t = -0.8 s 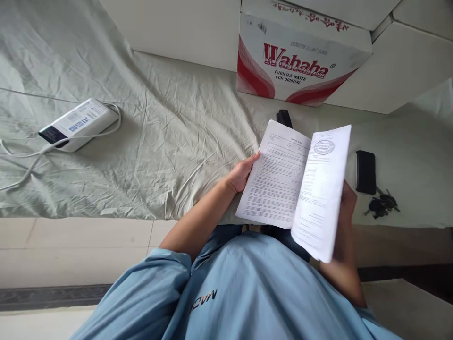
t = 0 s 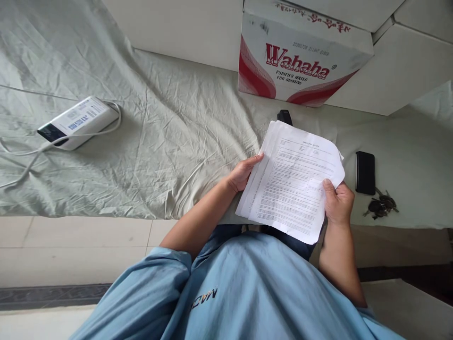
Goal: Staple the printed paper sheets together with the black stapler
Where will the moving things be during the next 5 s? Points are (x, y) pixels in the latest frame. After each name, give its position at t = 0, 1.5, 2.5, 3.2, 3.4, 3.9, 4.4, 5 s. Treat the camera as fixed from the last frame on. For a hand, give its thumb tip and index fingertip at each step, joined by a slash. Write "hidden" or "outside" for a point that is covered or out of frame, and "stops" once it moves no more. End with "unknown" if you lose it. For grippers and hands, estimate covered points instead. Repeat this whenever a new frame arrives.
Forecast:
stack of printed paper sheets: (292, 181) (304, 183) (286, 180) (284, 173) (283, 176) (342, 134) (326, 142) (300, 180)
left hand: (263, 154)/(273, 159) (263, 154)/(270, 161) (264, 152)/(274, 161) (264, 154)/(270, 161) (264, 155)/(270, 162) (284, 155)/(279, 165) unknown
right hand: (325, 179)/(321, 178) (349, 186)/(347, 187) (315, 174)/(312, 179) (321, 172)/(326, 168) (314, 177)/(309, 170) (331, 175)/(330, 165) (320, 174)/(319, 164) (322, 204)/(315, 200)

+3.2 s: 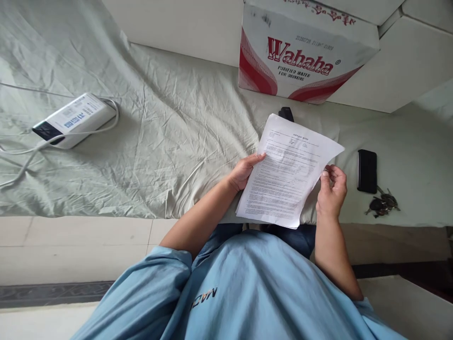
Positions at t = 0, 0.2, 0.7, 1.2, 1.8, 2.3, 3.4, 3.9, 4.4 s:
stack of printed paper sheets: (285, 172) (284, 174) (346, 133) (329, 140) (301, 178) (304, 190) (306, 184) stops
left hand: (265, 153)/(271, 160) (266, 154)/(271, 160) (287, 154)/(281, 164) unknown
right hand: (323, 171)/(328, 166) (316, 175)/(310, 169) (333, 174)/(332, 164) (323, 173)/(321, 162) (324, 202)/(316, 199) (327, 207)/(320, 205) (329, 204)/(322, 202) stops

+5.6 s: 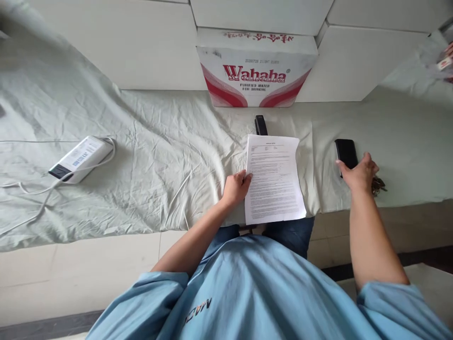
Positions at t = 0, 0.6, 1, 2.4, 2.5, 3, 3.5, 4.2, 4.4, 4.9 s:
stack of printed paper sheets: (274, 178) (274, 179) (274, 181) (269, 185) (269, 184) (270, 185) (270, 184) (267, 186) (267, 185) (273, 186)
left hand: (250, 174)/(241, 183) (250, 175)/(241, 184) (252, 176)/(243, 184) (245, 173)/(249, 174) (245, 174)/(249, 174) (241, 169)/(245, 165) (247, 178)/(249, 167) (243, 173)/(247, 169) (240, 170)/(246, 169) (240, 169)/(245, 167)

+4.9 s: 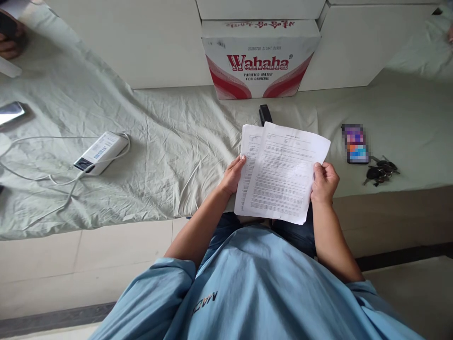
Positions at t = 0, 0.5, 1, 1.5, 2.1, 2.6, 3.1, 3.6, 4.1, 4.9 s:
stack of printed paper sheets: (280, 173) (273, 172) (272, 171) (275, 146) (288, 163) (291, 161) (291, 158) (309, 170) (306, 157) (306, 157)
left hand: (247, 155)/(251, 155) (245, 155)/(251, 156) (248, 157)/(251, 159) (245, 151)/(248, 151) (246, 162)/(245, 146) (252, 168)/(250, 160) (255, 152)/(251, 159) (249, 142)/(254, 137) (252, 141)/(267, 119) (255, 142)/(268, 125)
right hand: (315, 162)/(315, 167) (304, 158)/(304, 165) (305, 163)/(306, 163) (305, 203)/(296, 195) (316, 176)/(320, 170) unknown

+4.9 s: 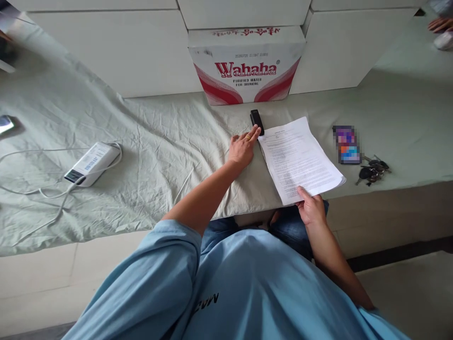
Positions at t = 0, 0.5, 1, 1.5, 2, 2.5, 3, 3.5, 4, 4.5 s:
stack of printed paper sheets: (299, 161) (304, 180) (275, 182) (270, 182) (273, 183) (273, 183) (273, 184) (270, 184) (272, 181) (270, 184)
left hand: (248, 146)/(261, 130) (250, 143)/(251, 136) (256, 172)/(255, 174) (250, 173)/(249, 169) (238, 163)/(252, 165) (244, 168)/(255, 171) (248, 170)/(255, 172) (241, 164)/(252, 167) stops
right hand: (297, 186)/(301, 180) (298, 209)/(300, 201) (308, 205)/(307, 197) (292, 165)/(296, 160) (299, 162)/(302, 165) (300, 162)/(302, 165) (298, 163)/(300, 163) (299, 162)/(303, 162) (306, 160)/(310, 162) (300, 165)/(304, 164)

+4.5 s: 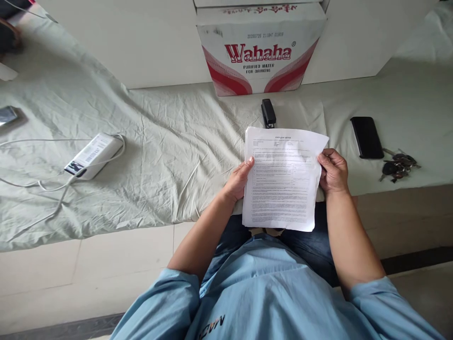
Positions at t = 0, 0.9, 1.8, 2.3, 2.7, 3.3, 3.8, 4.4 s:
stack of printed paper sheets: (282, 178) (279, 177) (296, 166) (306, 159) (299, 174) (296, 168) stops
right hand: (317, 156)/(319, 157) (299, 160)/(298, 154) unknown

